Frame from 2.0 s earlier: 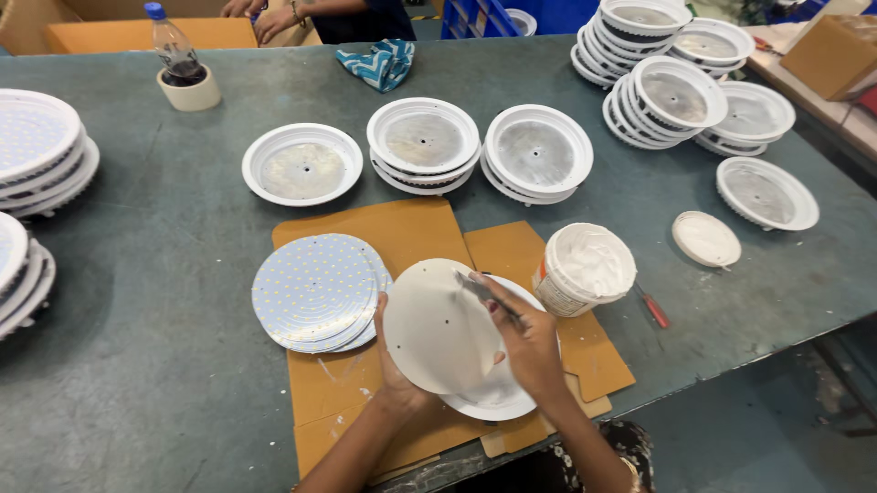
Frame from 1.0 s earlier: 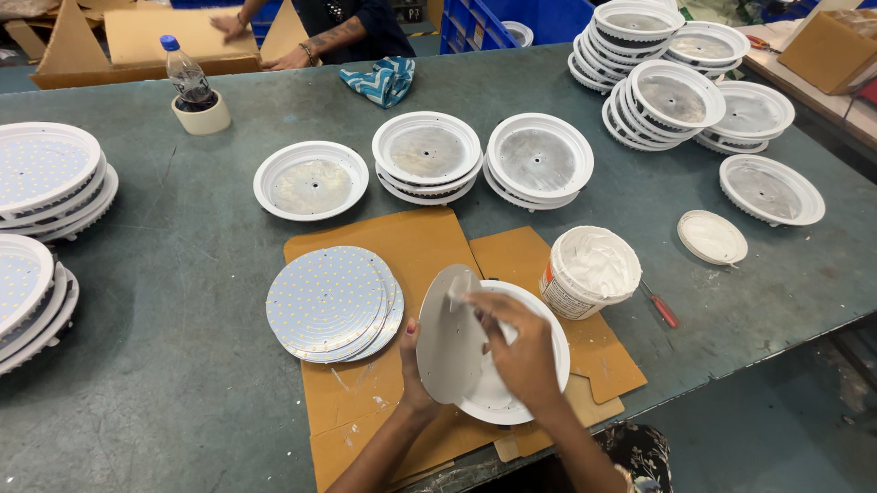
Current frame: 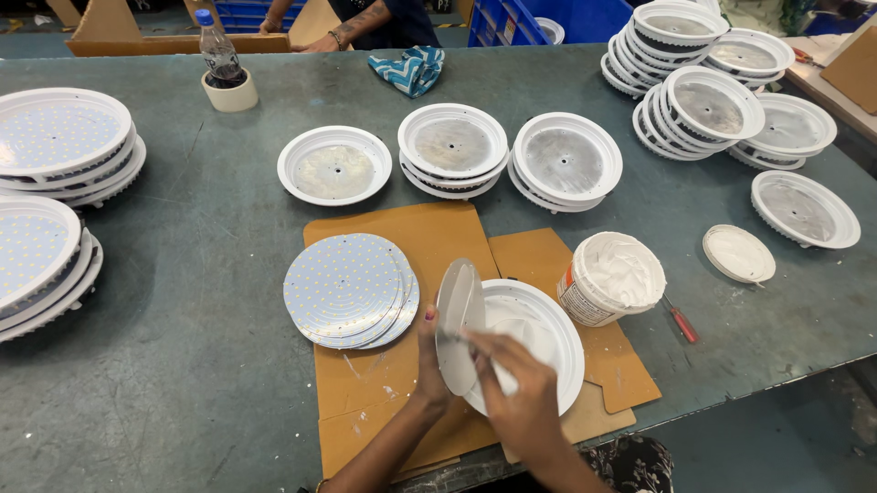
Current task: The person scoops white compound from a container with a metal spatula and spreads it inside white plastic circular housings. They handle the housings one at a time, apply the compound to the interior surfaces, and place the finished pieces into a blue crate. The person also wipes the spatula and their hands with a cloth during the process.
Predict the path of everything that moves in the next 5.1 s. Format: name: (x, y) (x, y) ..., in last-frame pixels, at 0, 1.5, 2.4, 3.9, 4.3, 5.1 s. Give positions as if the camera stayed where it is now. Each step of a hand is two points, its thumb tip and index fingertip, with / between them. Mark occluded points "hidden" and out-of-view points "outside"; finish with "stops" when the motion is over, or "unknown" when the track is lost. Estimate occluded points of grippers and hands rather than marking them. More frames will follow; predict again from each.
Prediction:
metal spatula: (463, 341) (574, 292) (482, 305) (474, 330) (477, 360) (472, 330)
round LED board: (459, 327) (356, 300) (430, 322) (420, 316) (427, 316) (432, 316)
left hand: (425, 319)/(456, 300) (333, 294)/(362, 265) (386, 311)/(423, 286) (408, 338)/(409, 286) (431, 350)/(423, 278) (386, 299)/(435, 278)
right hand: (480, 354)/(466, 325) (567, 295)/(569, 275) (495, 315)/(476, 285) (469, 328)/(464, 317) (473, 360)/(467, 351) (504, 352)/(477, 326)

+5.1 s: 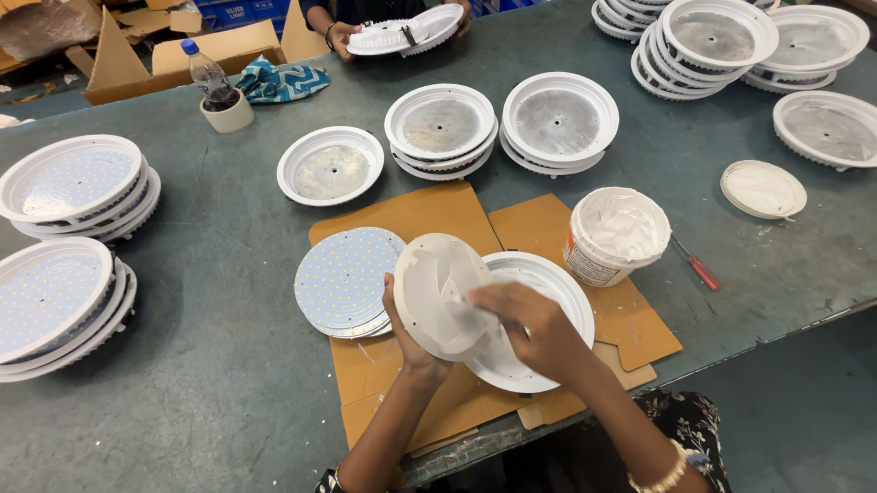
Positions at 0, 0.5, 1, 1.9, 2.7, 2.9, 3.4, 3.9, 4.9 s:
metal spatula: (469, 303) (488, 307) (489, 349) (645, 308) (629, 305) (621, 306) (618, 304) (619, 305) (624, 309)
round LED board: (445, 296) (441, 295) (434, 293) (516, 322) stops
left hand: (385, 283)/(433, 258) (381, 285)/(428, 260) (382, 293)/(422, 263) (452, 264)/(478, 242) (420, 81)/(430, 89) (447, 71)/(437, 81) (457, 91)/(434, 94) (466, 101)/(436, 98) (423, 97)/(420, 95)
right hand: (504, 320)/(471, 297) (509, 322)/(482, 299) (497, 359)/(487, 341) (647, 313)/(646, 296) (633, 311)/(629, 299) (623, 310)/(621, 298) (621, 307)/(620, 295) (618, 305)/(616, 293) (627, 311)/(621, 299)

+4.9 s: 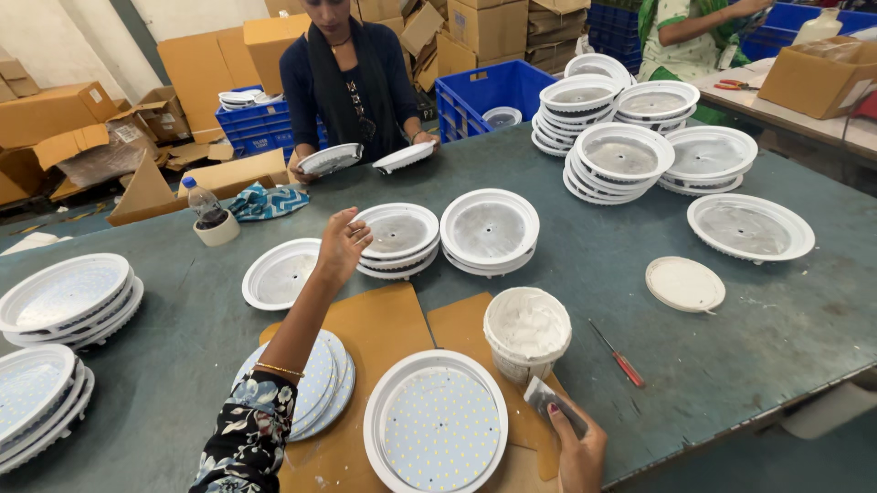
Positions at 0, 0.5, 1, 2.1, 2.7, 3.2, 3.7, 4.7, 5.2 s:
metal spatula: (551, 405) (555, 410) (553, 413) (555, 408) (560, 412) (563, 414) (531, 326) (531, 331) (531, 302)
round LED board: (440, 429) (442, 429) (445, 419) outside hidden hidden hidden hidden hidden
white circular housing: (436, 423) (435, 428) (442, 422) outside outside hidden hidden hidden hidden
white circular housing: (285, 275) (285, 275) (285, 275) (285, 275) (293, 267) (344, 374) (425, 420) stops
left hand: (348, 209)/(354, 206) (384, 421)/(375, 405) (405, 435)/(394, 414) outside (264, 286)/(262, 275) (281, 343)/(286, 321) (362, 387)/(372, 368) (351, 381)/(363, 368) (347, 383)/(360, 369)
right hand: (552, 408)/(549, 394) (558, 415)/(557, 401) (554, 416)/(552, 399) (554, 411)/(554, 396) (563, 415)/(562, 402) (568, 416)/(569, 400) (534, 336)/(523, 328) (550, 349)/(534, 353) (533, 304)/(519, 300)

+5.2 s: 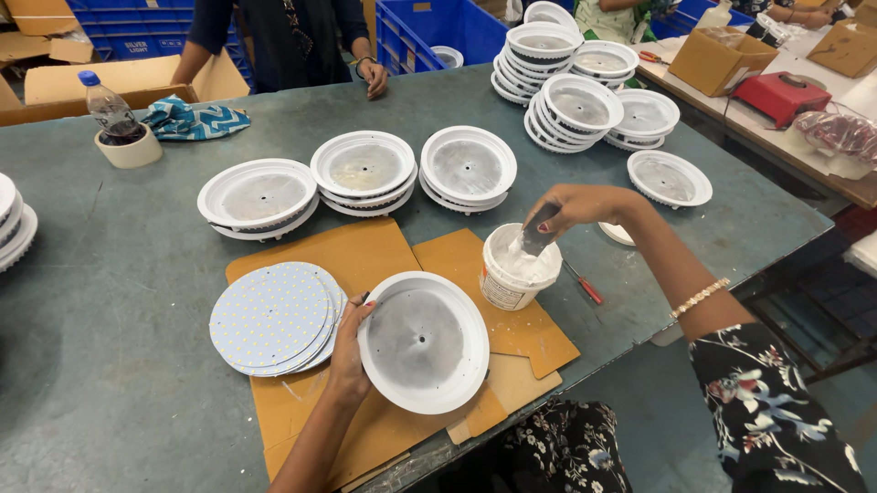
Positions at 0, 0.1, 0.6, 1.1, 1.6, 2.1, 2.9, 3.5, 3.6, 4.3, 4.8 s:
metal spatula: (537, 231) (535, 226) (444, 305) (449, 343) (461, 301) (420, 332) (464, 326) (477, 360) (474, 330) (447, 397) (463, 351)
left hand: (370, 305)/(376, 294) (370, 306)/(376, 293) (374, 305)/(376, 295) (386, 317)/(380, 300) (408, 323)/(401, 303) (400, 314)/(398, 302) (395, 319)/(389, 305) (404, 337)/(394, 316) (405, 337)/(395, 319) (408, 349)/(398, 329) (400, 337)/(391, 319)
right hand: (542, 232)/(524, 231) (540, 228)/(519, 225) (457, 319)/(439, 294) (465, 370)/(449, 340) (456, 296)/(461, 309) (422, 339)/(405, 317) (488, 343)/(468, 323) (477, 364)/(469, 350) (484, 341)/(469, 323) (443, 402)/(437, 382) (481, 368)/(455, 344)

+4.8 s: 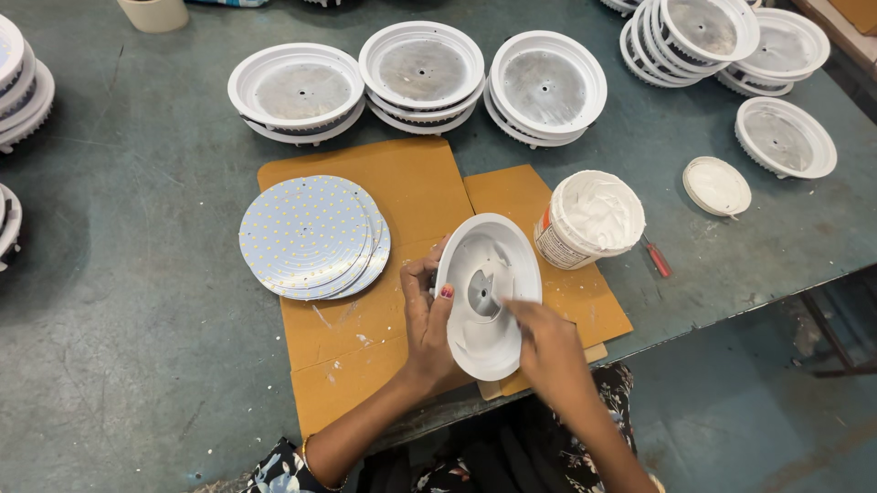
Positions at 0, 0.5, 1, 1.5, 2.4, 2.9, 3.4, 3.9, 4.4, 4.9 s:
metal spatula: (513, 310) (507, 251) (537, 275) (488, 268) (487, 344) (498, 295) (501, 293) (539, 269) (532, 299) (523, 331)
right hand: (530, 332)/(505, 301) (516, 272)/(512, 244) (528, 278)/(528, 271) (487, 278)/(479, 253) (511, 367)/(471, 344) (507, 338)/(481, 306) (525, 295)/(507, 270) (540, 281)/(531, 259) (534, 312)/(517, 288) (535, 352)/(516, 321)

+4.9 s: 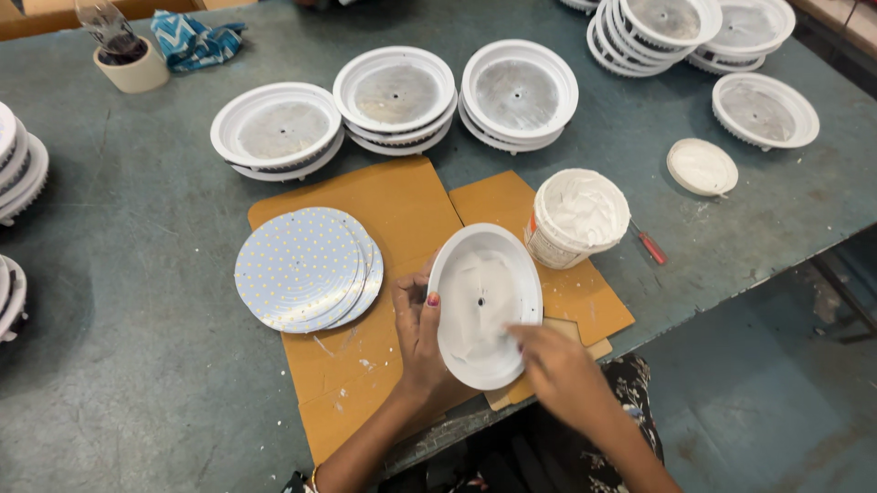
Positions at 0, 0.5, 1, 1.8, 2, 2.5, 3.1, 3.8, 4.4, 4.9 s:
metal spatula: (515, 336) (486, 362) (496, 350) (606, 191) (596, 200) (586, 203) (598, 186) (537, 202) (438, 224) (397, 232)
white circular housing: (485, 305) (490, 301) (479, 296) (472, 292) (476, 296) (479, 307) stops
round LED board: (297, 266) (297, 266) (297, 266) (297, 266) (297, 266) (297, 267) (291, 271) (285, 243) (396, 262) (401, 268)
left hand: (436, 296)/(431, 282) (438, 301)/(435, 284) (418, 281)/(415, 270) (393, 258)/(395, 264) (402, 264)/(397, 262) (357, 254)/(275, 227) (352, 258)/(266, 230) (287, 246)/(261, 208) (314, 258)/(371, 214) (331, 269)/(382, 229)
right hand: (529, 355)/(507, 326) (478, 357)/(471, 341) (513, 366)/(473, 350) (606, 203)/(594, 192) (601, 208)/(587, 197) (591, 209)/(577, 204) (599, 191)/(588, 174) (549, 210)/(531, 190) (463, 224)/(437, 209) (429, 282)/(400, 234)

